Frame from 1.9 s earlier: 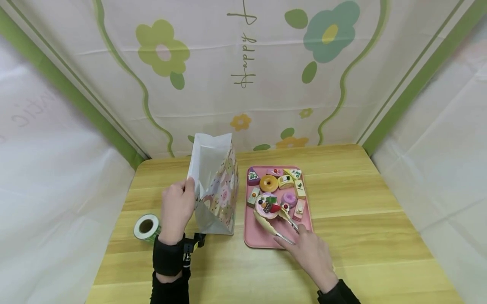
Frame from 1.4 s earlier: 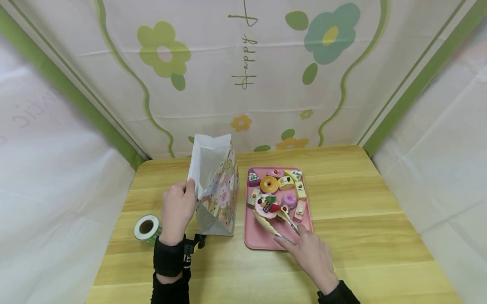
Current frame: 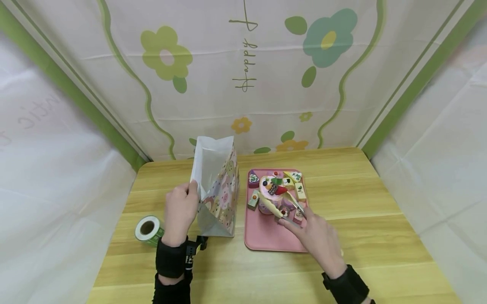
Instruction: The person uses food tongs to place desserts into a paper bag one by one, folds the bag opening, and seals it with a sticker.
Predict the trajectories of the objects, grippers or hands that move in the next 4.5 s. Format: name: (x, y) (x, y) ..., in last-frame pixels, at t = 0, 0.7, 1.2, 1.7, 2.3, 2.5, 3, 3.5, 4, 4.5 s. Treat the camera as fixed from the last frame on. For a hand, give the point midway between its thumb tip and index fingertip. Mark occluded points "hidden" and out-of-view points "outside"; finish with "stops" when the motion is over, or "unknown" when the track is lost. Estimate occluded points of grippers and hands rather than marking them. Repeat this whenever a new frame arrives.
cream-tipped food tongs: (293, 215) (289, 194) (273, 166) (241, 158) (239, 160) (239, 159) (238, 159) (240, 157) (286, 180) (318, 222)
patterned paper bag: (217, 187) (217, 187) (217, 186) (217, 188) (216, 187) (216, 186) (214, 186) (211, 185) (207, 183) (206, 183)
round pink fruit-topped cake: (272, 187) (265, 168) (246, 140) (212, 138) (212, 145) (214, 147) (213, 147) hidden hidden hidden
left hand: (192, 192) (193, 191) (192, 192) (194, 191) (192, 190) (194, 187) (191, 188) (188, 189) (175, 186) (172, 186)
right hand: (292, 221) (291, 203) (277, 179) (247, 169) (246, 173) (246, 172) (244, 173) (245, 169) (287, 185) (325, 227)

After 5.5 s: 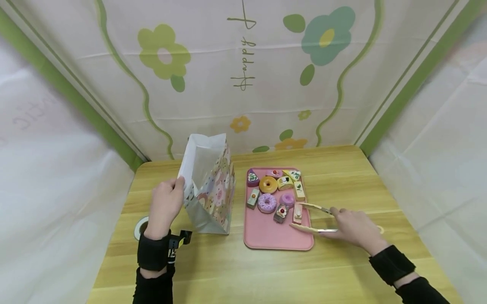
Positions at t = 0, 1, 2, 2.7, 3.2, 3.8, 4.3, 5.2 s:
cream-tipped food tongs: (321, 220) (320, 227) (320, 228) (324, 224) (323, 224) (317, 218) (313, 210) (308, 203)
pink rectangular cake slice: (298, 213) (298, 213) (296, 215) (300, 206) (298, 204) (295, 196) (291, 189) (284, 180)
right hand: (329, 229) (327, 236) (324, 235) (327, 230) (325, 230) (320, 227) (316, 218) (311, 214)

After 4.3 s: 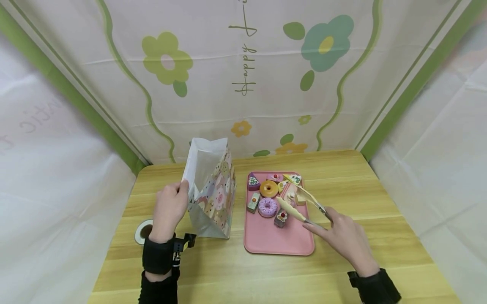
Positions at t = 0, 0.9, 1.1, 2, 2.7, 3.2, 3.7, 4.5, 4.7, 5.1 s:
cream-tipped food tongs: (314, 215) (308, 207) (307, 203) (274, 173) (246, 163) (236, 162) (236, 162) (234, 161) (233, 163) (256, 168)
pink rectangular cake slice: (291, 193) (284, 185) (283, 181) (243, 154) (215, 151) (206, 154) (208, 154) (210, 156) hidden hidden
left hand: (182, 191) (184, 191) (184, 191) (184, 192) (189, 192) (190, 190) (191, 189) (190, 192) (187, 193) (185, 194)
right hand: (316, 222) (311, 218) (309, 210) (276, 184) (253, 175) (243, 172) (242, 173) (241, 175) (238, 176) (258, 176)

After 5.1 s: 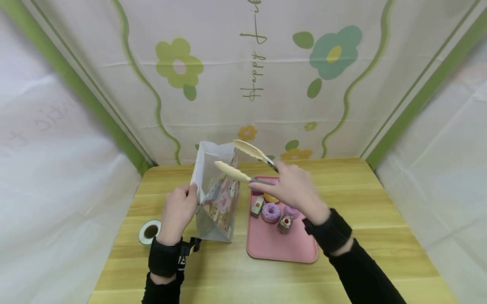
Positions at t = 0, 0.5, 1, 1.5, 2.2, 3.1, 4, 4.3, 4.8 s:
cream-tipped food tongs: (262, 172) (307, 215) (306, 236) (309, 239) (305, 241) (305, 238) stops
brown cake slice with cherry: (285, 224) (285, 224) (285, 224) (285, 224) (287, 222) (286, 215) stops
right hand: (263, 181) (308, 219) (308, 245) (312, 246) (309, 251) (307, 246) (307, 244) (306, 243) (307, 247)

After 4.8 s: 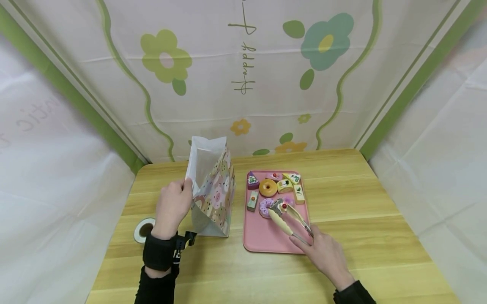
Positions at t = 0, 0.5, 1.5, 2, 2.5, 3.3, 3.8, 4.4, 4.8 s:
cream-tipped food tongs: (301, 231) (301, 231) (300, 225) (296, 210) (278, 188) (238, 161) (234, 161) (240, 161) (276, 184)
brown cake slice with cherry: (280, 207) (280, 207) (278, 201) (273, 186) (252, 165) (206, 146) (211, 154) hidden hidden
right hand: (302, 240) (302, 237) (301, 234) (296, 219) (279, 193) (243, 171) (237, 168) (245, 170) (274, 188)

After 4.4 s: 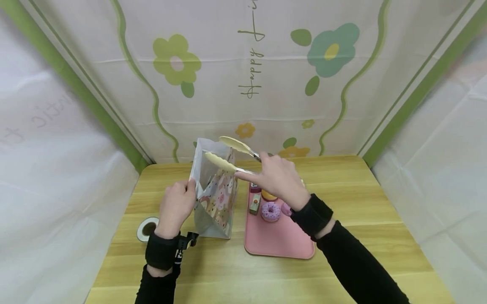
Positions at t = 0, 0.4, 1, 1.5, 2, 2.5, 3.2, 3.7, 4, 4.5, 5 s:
cream-tipped food tongs: (246, 163) (279, 186) (290, 221) (289, 225) (288, 227) stops
right hand: (250, 172) (277, 190) (293, 224) (291, 234) (290, 236) (290, 236) (288, 239) (289, 235) stops

